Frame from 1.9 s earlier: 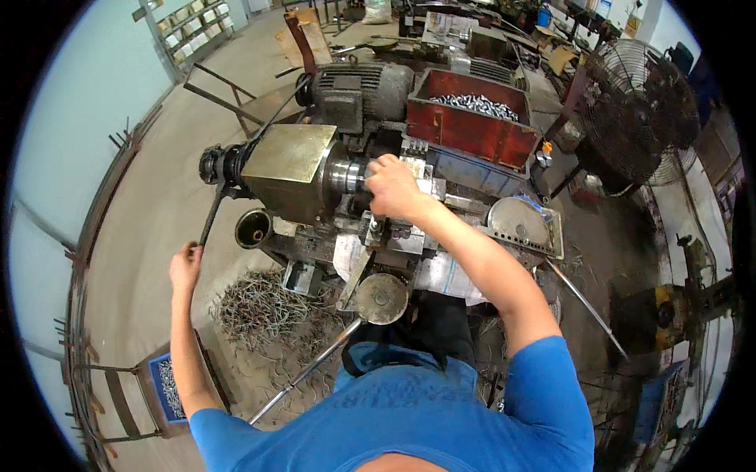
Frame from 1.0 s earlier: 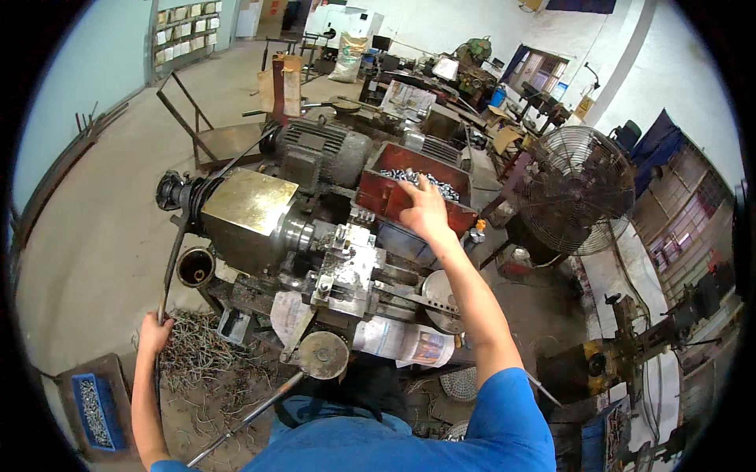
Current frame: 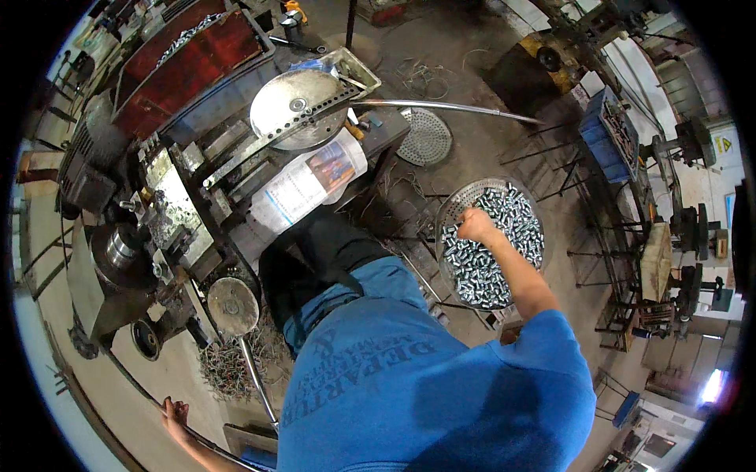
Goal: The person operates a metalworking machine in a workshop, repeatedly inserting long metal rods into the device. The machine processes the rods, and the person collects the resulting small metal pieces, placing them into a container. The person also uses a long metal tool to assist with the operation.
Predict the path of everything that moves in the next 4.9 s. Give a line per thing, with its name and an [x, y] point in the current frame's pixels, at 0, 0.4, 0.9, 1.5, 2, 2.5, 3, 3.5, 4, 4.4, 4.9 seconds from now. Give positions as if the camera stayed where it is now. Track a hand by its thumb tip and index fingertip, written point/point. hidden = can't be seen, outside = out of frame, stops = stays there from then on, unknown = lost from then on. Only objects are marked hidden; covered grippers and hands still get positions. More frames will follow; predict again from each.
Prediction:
long bent metal lever: [148, 395] [145, 395] [182, 433] [182, 433] [184, 418] [175, 421] [162, 416] stops
straight steel feed lever: [455, 107] [455, 107] [455, 107] [455, 107] [455, 107] [455, 107] [455, 107] [441, 112] [412, 147] [386, 186] [412, 146]
lathe tool carriage: [177, 206] [177, 206] [177, 206] [177, 206] [177, 206] [177, 206] [177, 206] [197, 188] [187, 198] [171, 218] [172, 217]
small shiny metal piece: hidden [446, 207] [206, 301] [151, 267] [141, 229] [141, 226] [135, 232] stops
left hand: [166, 399]/[167, 397] [168, 406]/[158, 407] [196, 298]/[229, 293] [141, 341]/[153, 332] [198, 419]/[202, 427] [195, 441]/[190, 442] [166, 413]/[162, 415] [205, 338]/[197, 337] [236, 385]/[232, 383] [231, 375]/[233, 375] [223, 370]/[224, 370]
right hand: [463, 229]/[462, 222] [450, 215]/[445, 202] [257, 306]/[218, 306] [186, 269]/[160, 267] [156, 231]/[150, 224] [155, 230]/[149, 223] [172, 229]/[150, 227] [404, 116]/[392, 92] [461, 180]/[465, 170] [424, 234]/[432, 220] [461, 176]/[464, 153]

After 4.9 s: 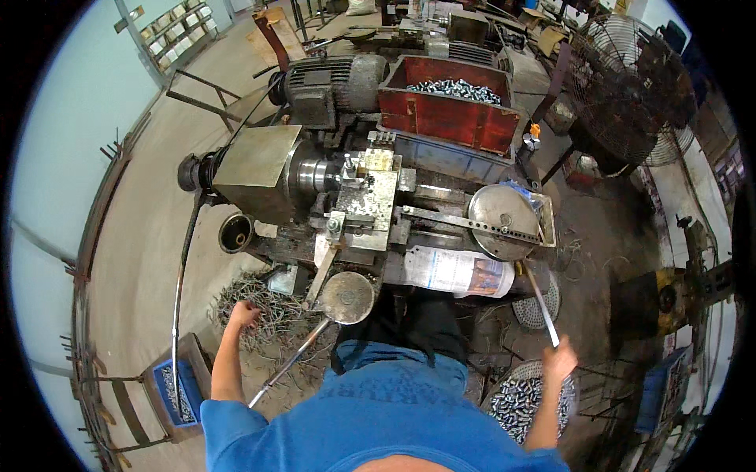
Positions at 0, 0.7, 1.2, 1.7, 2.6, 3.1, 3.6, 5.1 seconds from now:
long bent metal lever: [181, 277] [181, 277] [181, 277] [184, 282] [191, 286] [205, 281] [205, 286] [194, 248]
straight steel feed lever: [542, 307] [584, 296] stops
left hand: [259, 309]/[258, 310] [290, 272]/[281, 281] [283, 287]/[274, 285] [177, 291]/[169, 287] [201, 317]/[190, 317] [218, 317]/[208, 319] [218, 317]/[209, 319] [201, 268]/[202, 272]
right hand: [549, 352]/[564, 338] [503, 350]/[509, 337] [487, 266]/[487, 244] [351, 183]/[343, 170] [338, 191]/[340, 185] [339, 190]/[341, 182] [343, 191]/[346, 183] [505, 397]/[507, 389]

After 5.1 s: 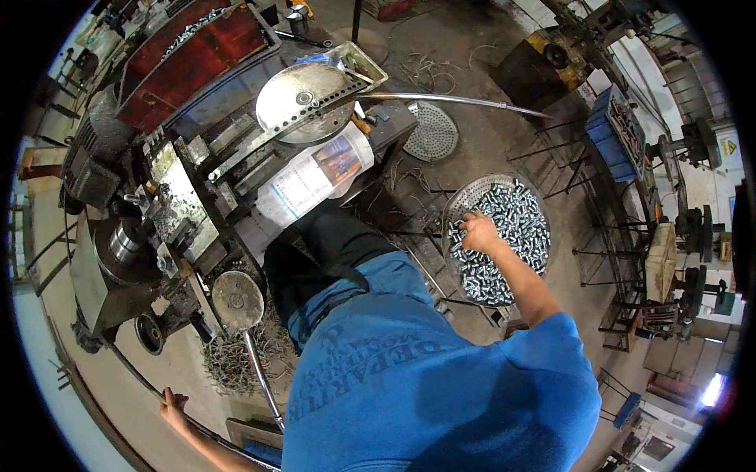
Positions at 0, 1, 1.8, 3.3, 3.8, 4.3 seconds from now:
long bent metal lever: [144, 383] [145, 384] [157, 431] [187, 402] [173, 404] [171, 406]
small shiny metal piece: [462, 221] [467, 187] [239, 266] [143, 220] [144, 219] [136, 227]
left hand: [164, 388]/[168, 389] [171, 391]/[167, 397] [241, 264]/[257, 261] [199, 419]/[193, 420] [194, 437]/[189, 436] [174, 388]/[169, 389]
right hand: [466, 240]/[462, 231] [491, 193]/[473, 186] [294, 281]/[253, 275] [160, 217]/[156, 212] [159, 220]/[155, 217] [186, 212]/[163, 207]

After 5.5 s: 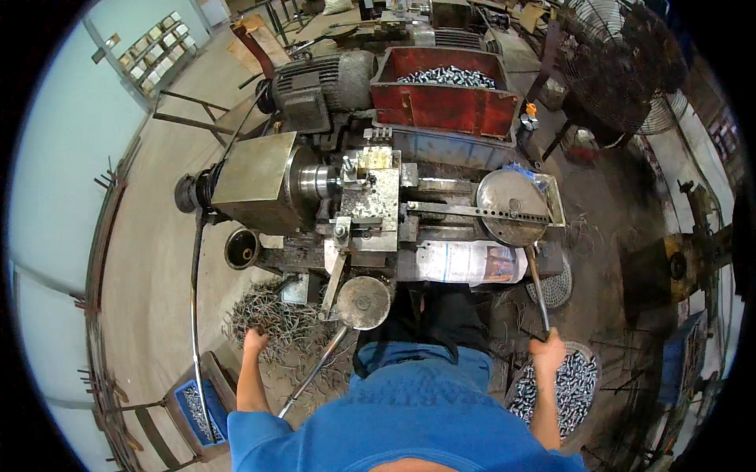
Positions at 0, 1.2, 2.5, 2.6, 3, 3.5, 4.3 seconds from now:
long bent metal lever: [194, 301] [194, 301] [224, 294] [222, 296] [222, 288] [193, 282] [207, 264]
straight steel feed lever: [540, 295] [598, 276] stops
small shiny metal piece: [334, 182] [334, 182] [331, 180] [330, 180] [383, 57] hidden hidden
left hand: [271, 334]/[266, 330] [292, 287]/[281, 285] [233, 320]/[221, 327] [234, 321]/[224, 328] [231, 308]/[232, 311] [211, 306]/[214, 304] [223, 301]/[224, 299]
right hand: [540, 342]/[551, 335] [549, 301]/[566, 280] [342, 198]/[343, 191] [344, 198]/[345, 190] [413, 112]/[391, 69] [581, 315]/[587, 301] [530, 372]/[534, 370]

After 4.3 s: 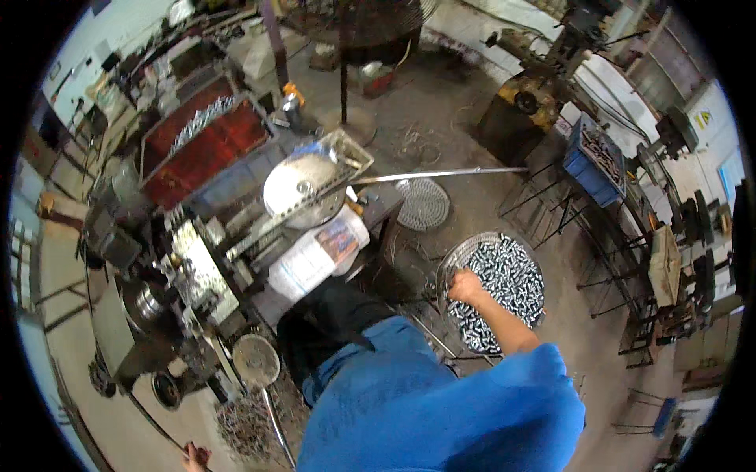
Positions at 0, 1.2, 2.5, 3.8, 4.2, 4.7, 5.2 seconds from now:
long bent metal lever: [159, 427] [170, 466] [195, 460] [177, 464] stops
straight steel feed lever: [446, 172] [446, 172] hidden [435, 170] [393, 233] [386, 243] [431, 177]
lathe tool carriage: [201, 269] [201, 269] [201, 269] [227, 258] [199, 280] [197, 284] [204, 280]
small shiny metal piece: [454, 278] [214, 341] [164, 291] stops
left hand: [192, 444]/[193, 443] [210, 328]/[225, 336] outside [225, 408]/[220, 411] [256, 444]/[256, 442] [247, 433]/[245, 427] [224, 393]/[219, 397]
right hand: [454, 291]/[456, 287] [251, 349]/[229, 346] [185, 289]/[177, 288] [445, 181]/[443, 165] [440, 265]/[446, 253] [427, 286]/[431, 265] [416, 206]/[412, 176]

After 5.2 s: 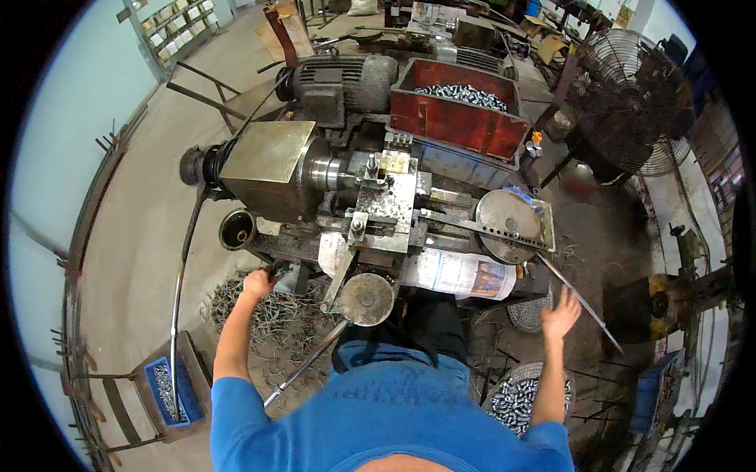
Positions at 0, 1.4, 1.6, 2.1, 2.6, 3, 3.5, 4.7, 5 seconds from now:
long bent metal lever: [180, 277] [176, 277] [171, 280] [204, 290] [205, 262] [193, 257] [195, 250] [193, 303] [193, 303]
small shiny metal piece: [346, 176] [346, 176] [343, 177] [342, 176] [442, 81] hidden hidden hidden hidden
small shiny metal piece: hidden hidden hidden hidden hidden hidden [509, 380] [379, 277] [375, 273]
left hand: [274, 279]/[266, 276] [178, 298]/[173, 303] [171, 298]/[168, 301] [219, 316]/[208, 317] [217, 284]/[216, 284] [199, 284]/[201, 282] [197, 274]/[198, 274] [382, 281]/[375, 281] [377, 277]/[369, 280]
right hand: [550, 309]/[567, 288] [374, 184]/[361, 170] [365, 189]/[357, 181] [353, 191]/[356, 185] [446, 144]/[440, 107] [553, 328]/[559, 308] [510, 384]/[514, 383] [394, 315]/[380, 291] [395, 306]/[378, 286]

